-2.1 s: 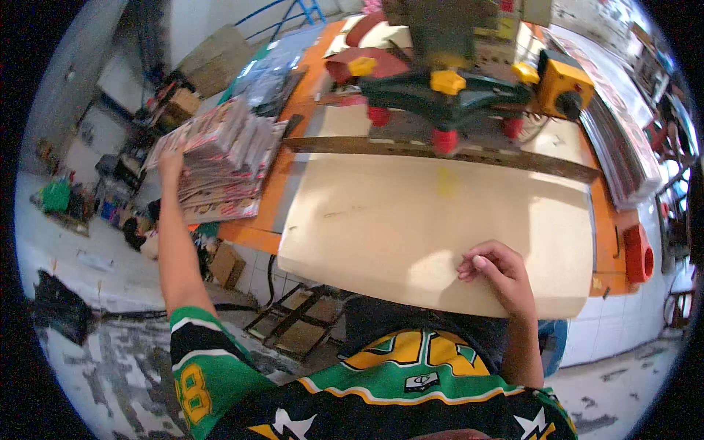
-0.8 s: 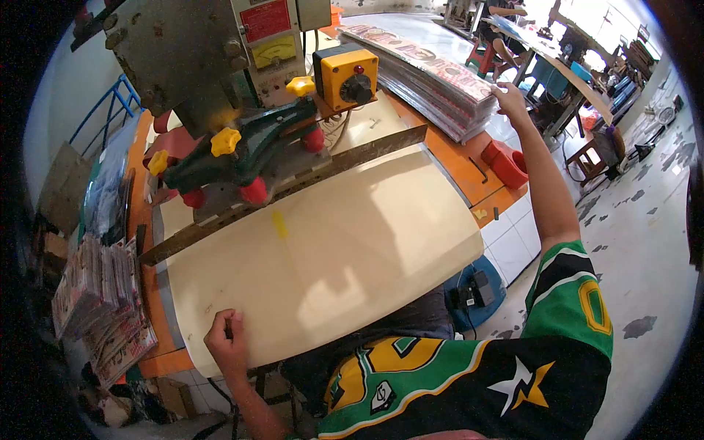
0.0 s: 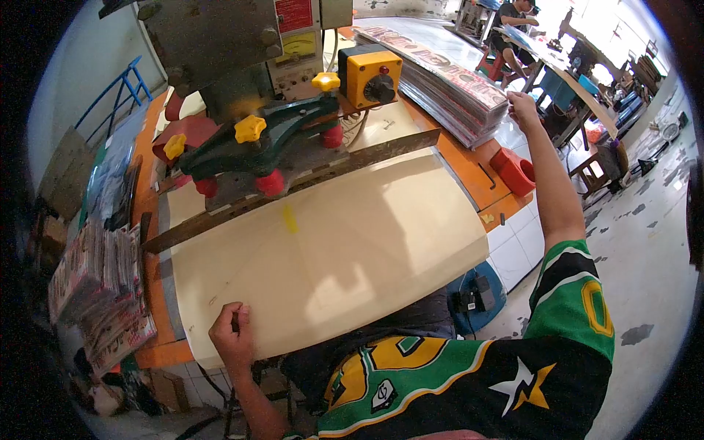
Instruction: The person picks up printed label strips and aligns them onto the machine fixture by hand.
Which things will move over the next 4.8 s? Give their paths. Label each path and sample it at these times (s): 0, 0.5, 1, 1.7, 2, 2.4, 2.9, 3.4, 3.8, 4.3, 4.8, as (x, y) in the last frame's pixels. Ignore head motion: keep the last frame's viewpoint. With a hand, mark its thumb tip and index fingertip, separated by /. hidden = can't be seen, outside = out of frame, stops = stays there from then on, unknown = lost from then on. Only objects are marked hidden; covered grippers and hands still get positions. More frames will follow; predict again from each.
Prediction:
pink printed label strip in clear sleeve: (442, 63) (436, 62) (502, 82) (505, 124) (525, 112) (421, 257) (312, 241) (306, 250) (310, 253) (297, 239) (291, 234)
left hand: (243, 306)/(241, 309) (243, 305)/(241, 308) (245, 304)/(242, 310) (258, 299)/(267, 291) (264, 304)/(270, 294) (238, 303)/(255, 271) (165, 263)/(171, 262) (158, 265)/(167, 265) (162, 262)/(170, 267) (148, 272)/(156, 272) (178, 284)/(176, 281)
right hand: (507, 91)/(505, 95) (504, 89)/(501, 93) (587, 130)/(583, 124) (585, 204)/(579, 193) (582, 212)/(576, 201) (549, 200)/(540, 191) (436, 164)/(421, 166) (414, 171)/(399, 171) (412, 169)/(399, 174) (430, 159)/(418, 157) (438, 167)/(425, 165)

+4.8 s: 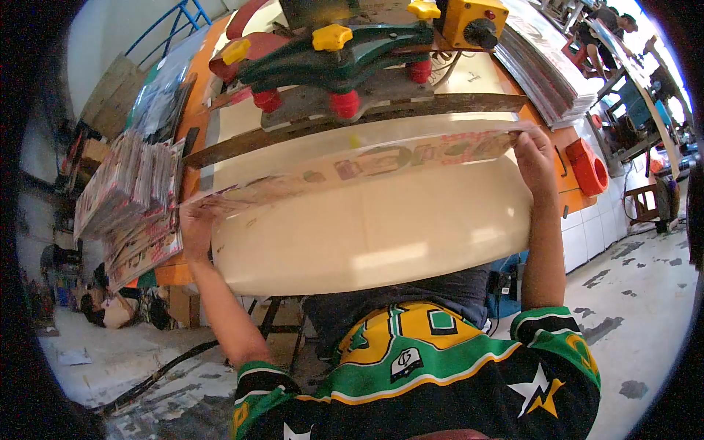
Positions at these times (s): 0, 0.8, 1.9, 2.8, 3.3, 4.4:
pink printed label strip in clear sleeve: (352, 167) (385, 178) (376, 159) (378, 181) (377, 196) (372, 200)
left hand: (215, 203)/(214, 199) (242, 203)/(228, 182) (231, 182)/(231, 174) (212, 210)/(201, 198) (157, 237)/(161, 218) (164, 239)/(164, 228)
right hand: (522, 135)/(509, 130) (503, 155)/(506, 144) (492, 131)/(490, 127) (507, 174)/(516, 173) (514, 167)/(515, 146) (537, 177)/(531, 167)

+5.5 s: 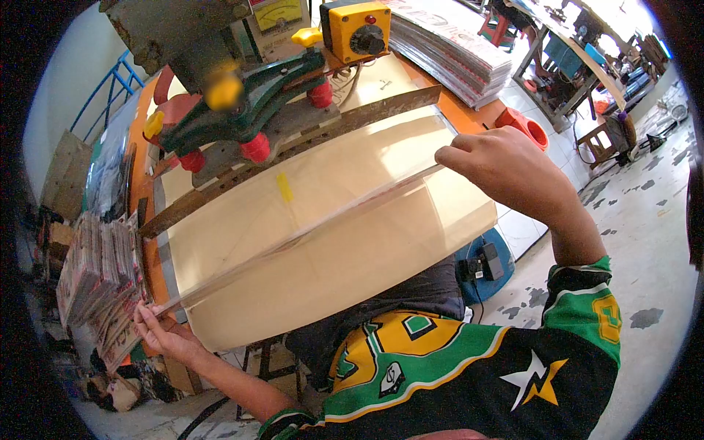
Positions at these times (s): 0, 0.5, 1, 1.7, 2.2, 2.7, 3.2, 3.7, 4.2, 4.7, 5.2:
pink printed label strip in clear sleeve: (297, 235) (298, 232) (302, 232) (298, 235) (285, 233) (270, 243) (275, 241) (274, 244) stops
left hand: (143, 310)/(139, 301) (142, 306)/(140, 299) (143, 309)/(141, 302) (129, 309)/(123, 306) (158, 271)/(148, 268) (364, 188)/(367, 176) (378, 183)/(375, 175) (376, 185)/(377, 171) (379, 185)/(378, 176) (379, 187)/(380, 179) (363, 190)/(363, 178)
right hand: (467, 168)/(451, 156) (457, 166)/(462, 161) (455, 147)/(458, 143) (436, 161)/(441, 154) (413, 172)/(406, 158) (398, 177)/(390, 170) (384, 188)/(377, 180) stops

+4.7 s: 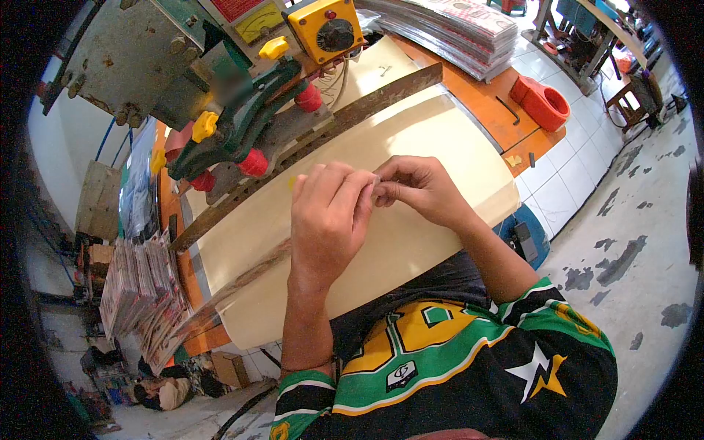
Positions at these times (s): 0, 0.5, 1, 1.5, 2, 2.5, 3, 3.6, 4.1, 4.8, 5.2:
pink printed label strip in clear sleeve: (276, 254) (272, 254) (323, 218) (332, 229) (335, 265) (347, 271) (326, 240) (326, 213) (315, 192) stops
left hand: (370, 187)/(368, 180) (353, 193)/(348, 183) (188, 274)/(164, 282) (212, 290)/(211, 283) (197, 300)/(203, 291) (203, 301)/(213, 299) (196, 298)/(200, 294) (212, 289)/(217, 289) (214, 254)/(211, 246) stops
right hand: (379, 188)/(374, 185) (379, 184)/(375, 181) (467, 128)/(461, 128) (484, 113)/(481, 120) (487, 129)/(471, 139) (492, 130)/(483, 141) (480, 115)/(471, 118) (465, 140)/(462, 139) (424, 123)/(421, 112) (418, 120)/(417, 115) (415, 118)/(415, 113)

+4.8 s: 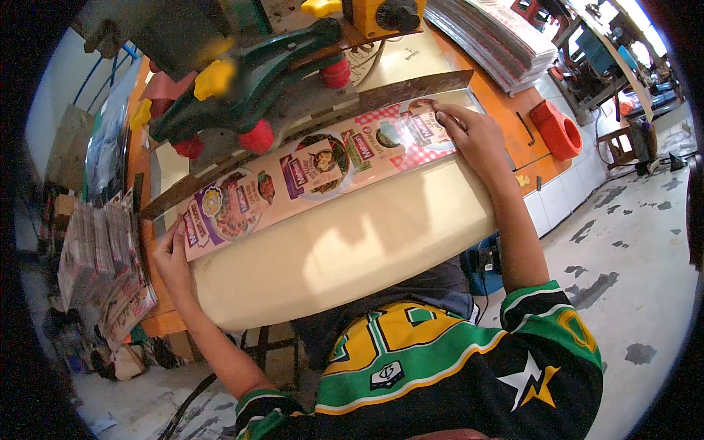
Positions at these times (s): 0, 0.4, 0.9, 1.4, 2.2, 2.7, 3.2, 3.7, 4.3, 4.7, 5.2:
pink printed label strip in clear sleeve: (310, 170) (310, 171) (292, 179) (293, 176) (313, 169) (315, 169) (313, 171) (299, 178) (296, 178) (309, 174) (310, 171)
left hand: (180, 227)/(180, 220) (181, 228)/(179, 218) (180, 229)/(179, 220) (181, 228)/(181, 219) (182, 226)/(182, 215) (183, 224)/(182, 214) (182, 225)/(183, 216) (182, 225)/(182, 216) (181, 226)/(180, 219) (184, 231)/(184, 221) (189, 249)/(186, 240)

